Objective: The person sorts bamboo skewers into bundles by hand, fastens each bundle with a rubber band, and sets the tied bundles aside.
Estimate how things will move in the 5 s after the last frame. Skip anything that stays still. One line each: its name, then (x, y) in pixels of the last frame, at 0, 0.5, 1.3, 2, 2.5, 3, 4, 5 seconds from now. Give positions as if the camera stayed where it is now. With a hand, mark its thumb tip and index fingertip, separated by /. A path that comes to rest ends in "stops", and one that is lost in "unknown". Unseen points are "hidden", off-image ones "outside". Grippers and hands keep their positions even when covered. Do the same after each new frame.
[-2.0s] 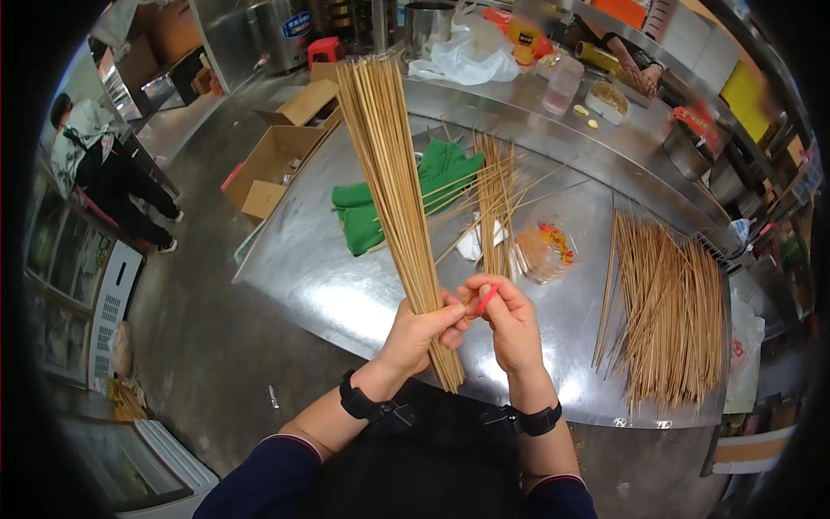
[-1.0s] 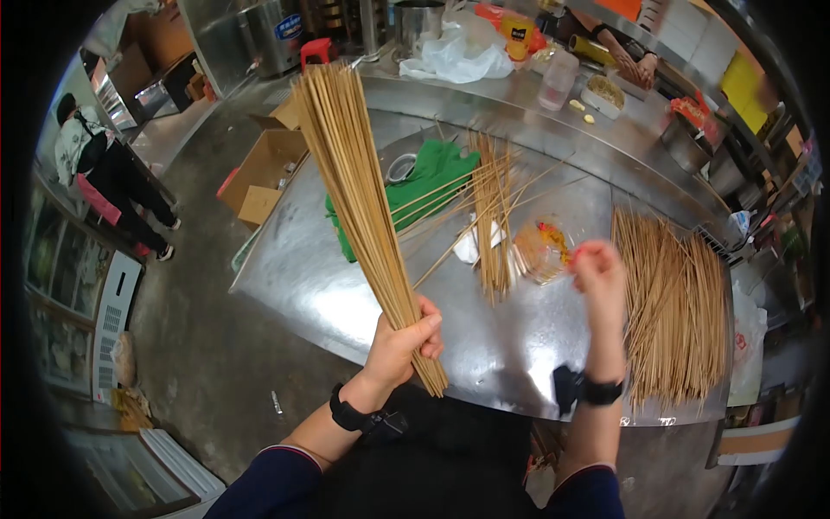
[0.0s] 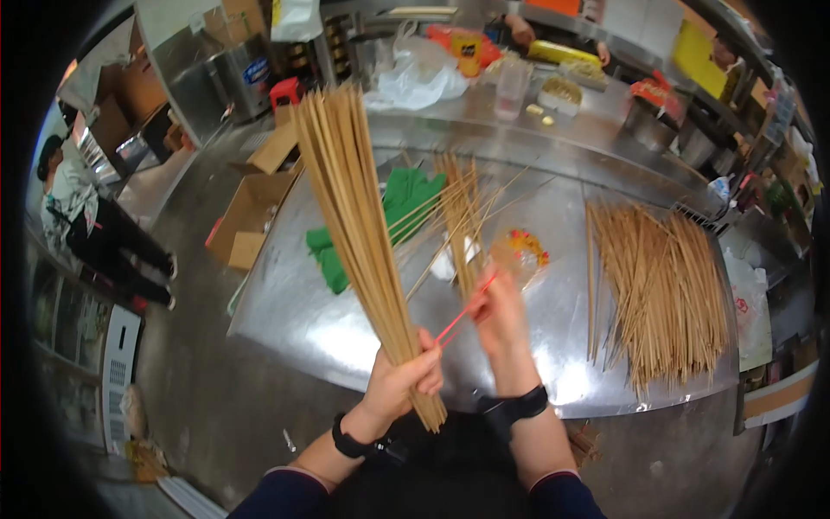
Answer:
bundle of bamboo skewers: (367, 253) (342, 273) (326, 282) (338, 283) (340, 271) (308, 296) (667, 493) (566, 445)
red rubber band: (464, 311) (488, 338) (413, 361) (382, 357) (419, 360) (408, 358) hidden hidden
left hand: (433, 349)/(425, 339) (392, 305)/(390, 301) (373, 303)/(372, 306) (381, 313)/(377, 317) (387, 307)/(383, 299) (363, 305)/(369, 322) (488, 367)/(487, 366) (494, 383)/(491, 382)
right hand: (490, 266)/(489, 276) (465, 349)/(458, 297) (395, 369)/(398, 325) (468, 325)/(459, 329) (405, 378)/(414, 355) (455, 324)/(425, 331) outside (553, 459)/(568, 446)

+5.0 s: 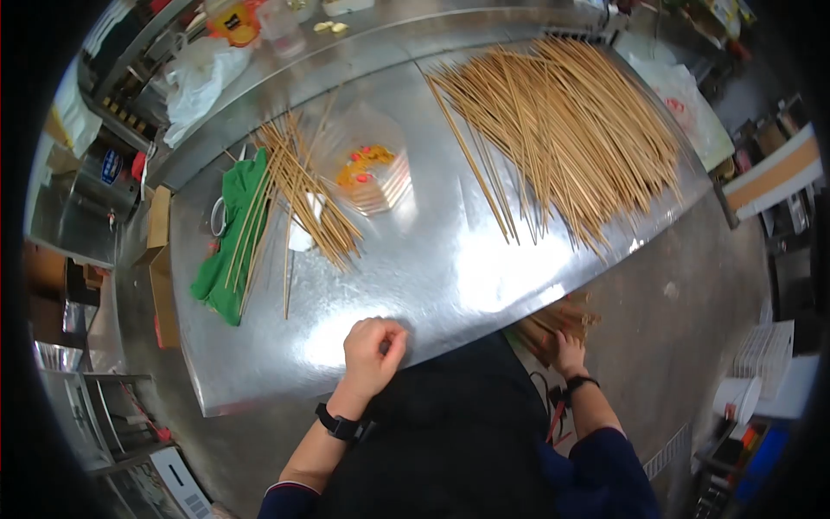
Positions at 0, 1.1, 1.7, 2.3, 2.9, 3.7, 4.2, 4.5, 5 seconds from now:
bundle of bamboo skewers: hidden hidden (571, 87) (502, 45) (119, 251) (207, 232) (235, 227) (204, 264) (247, 245)
left hand: (402, 331)/(397, 333) (395, 331)/(388, 333) (393, 330)/(386, 332) (370, 230)/(350, 207) (181, 292)/(174, 275) (259, 323)/(253, 300) (285, 307)/(278, 285) (229, 312)/(225, 279) (262, 303)/(224, 267)
right hand: (550, 347)/(558, 327) (505, 165)/(520, 132) (574, 125)/(572, 118) (504, 137)/(497, 112) (223, 348)/(200, 268) (289, 359)/(280, 335) (292, 336)/(288, 319) (303, 356)/(298, 338) (278, 323)/(270, 302)

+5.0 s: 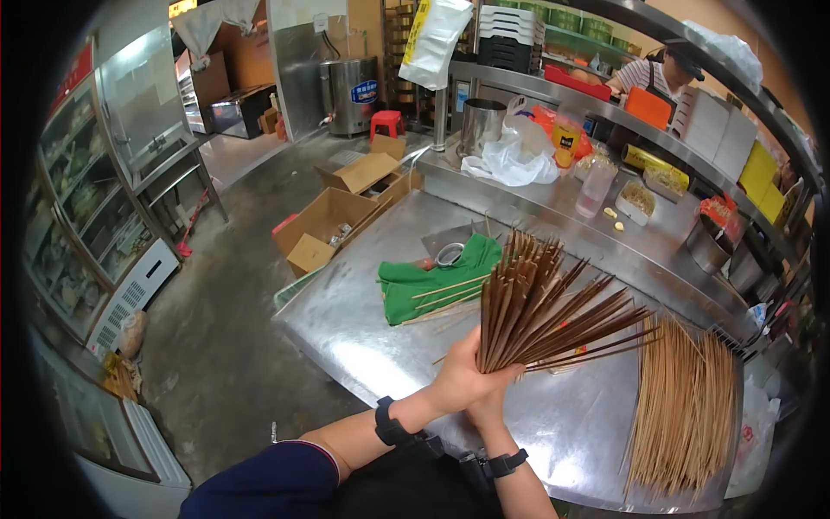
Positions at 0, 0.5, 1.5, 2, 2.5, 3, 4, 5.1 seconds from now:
bundle of bamboo skewers: (519, 324) (456, 308) (434, 361) (435, 362) (439, 362) (443, 363) (467, 372) (530, 337)
left hand: (518, 367)/(513, 326) (479, 332)/(479, 322) (445, 383)/(455, 382) (440, 374)/(459, 368) (438, 372)/(458, 363) (437, 372)/(452, 362) (446, 378)/(465, 370) (432, 369)/(439, 368)
right hand: (462, 371)/(468, 354) (437, 407)/(449, 386) (438, 328)/(430, 331) (449, 324)/(451, 318) (470, 326)/(467, 321) (481, 329)/(469, 330) (461, 328)/(468, 327) (525, 291)/(526, 288)

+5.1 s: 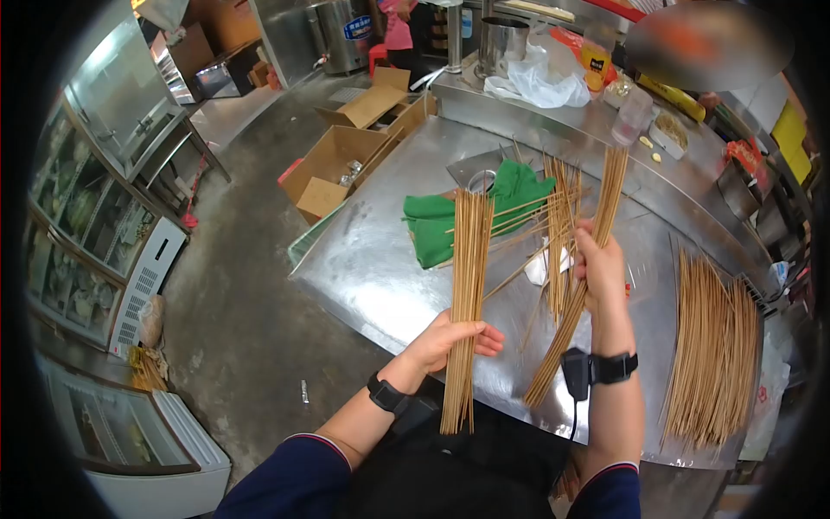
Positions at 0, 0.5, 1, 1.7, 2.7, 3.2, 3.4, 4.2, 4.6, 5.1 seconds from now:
bundle of bamboo skewers: (586, 279) (540, 308) (537, 306) (532, 313) (531, 314) (548, 309) (587, 270) (541, 304) stops
small bunch of short bamboo skewers: (466, 309) (482, 314) (483, 313) (483, 313) (471, 310) (470, 310) (465, 306) (490, 310) (490, 310) (477, 312)
left hand: (483, 321)/(488, 318) (498, 329)/(507, 316) (501, 328)/(505, 311) (503, 329)/(505, 308) (487, 319)/(493, 306) (486, 318)/(485, 314) (483, 319)/(482, 315) (506, 324)/(510, 323) (503, 329)/(511, 323) (492, 318)/(498, 319)
right hand: (581, 227)/(580, 223) (522, 276)/(521, 273) (523, 279)/(519, 275) (516, 281)/(515, 282) (507, 303)/(506, 302) (531, 278)/(530, 277) (580, 213)/(579, 215) (517, 275)/(518, 277) (519, 274)/(519, 277) (527, 273)/(527, 275)

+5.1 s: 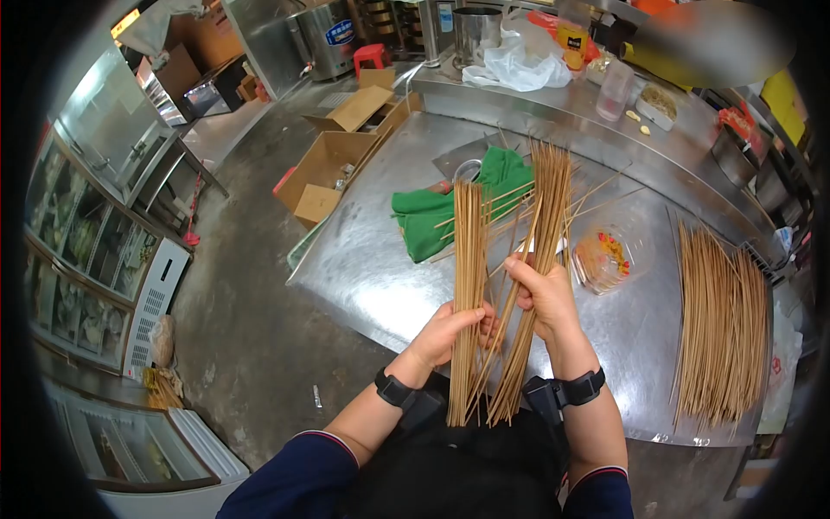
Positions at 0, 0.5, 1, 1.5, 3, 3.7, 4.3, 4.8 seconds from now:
bundle of bamboo skewers: (534, 285) (604, 235) (673, 273) (715, 386) (526, 301) (530, 294) (534, 295) (540, 299)
small bunch of short bamboo skewers: (467, 301) (452, 303) (493, 279) (497, 201) hidden hidden hidden hidden
left hand: (482, 306)/(489, 307) (471, 294)/(472, 298) (514, 256)/(510, 256) (518, 184)/(515, 172) (505, 317)/(522, 308) (498, 313)/(512, 310) (496, 317)/(502, 312) (485, 307)/(492, 309)
right hand: (511, 257)/(513, 259) (592, 168)/(593, 173) (683, 213)/(670, 223) (760, 340)/(750, 344) (525, 266)/(522, 267) (522, 264)/(520, 257) (526, 267)/(527, 261) (530, 267)/(529, 261)

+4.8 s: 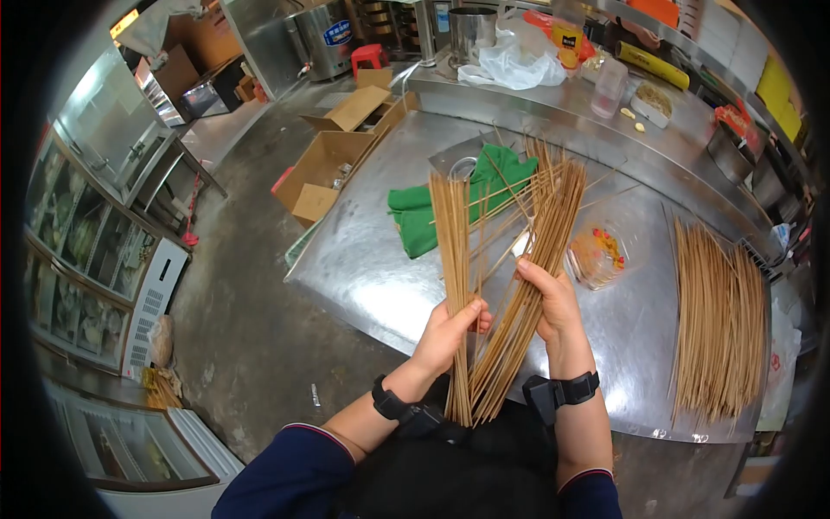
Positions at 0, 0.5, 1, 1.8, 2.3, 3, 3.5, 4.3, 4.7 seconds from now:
bundle of bamboo skewers: (533, 292) (538, 301) (579, 312) (508, 297) (509, 299) (516, 300) (530, 213) (457, 217) (406, 226)
thin bunch of bamboo skewers: (458, 298) (461, 300) (483, 257) hidden hidden hidden hidden hidden hidden
left hand: (479, 300)/(486, 302) (488, 309)/(495, 312) (514, 241)/(508, 245) (492, 297)/(510, 301) (510, 318)/(514, 299) (525, 350)/(527, 322) (505, 314)/(500, 276) (506, 288)/(503, 272) (483, 288)/(483, 282)
right hand: (523, 260)/(522, 255) (532, 264)/(533, 257) (588, 263)/(585, 260) (527, 261)/(523, 244) (536, 266)/(511, 261) (518, 272)/(495, 266) (461, 253)/(474, 176) (466, 266)/(475, 226) (454, 275)/(465, 223)

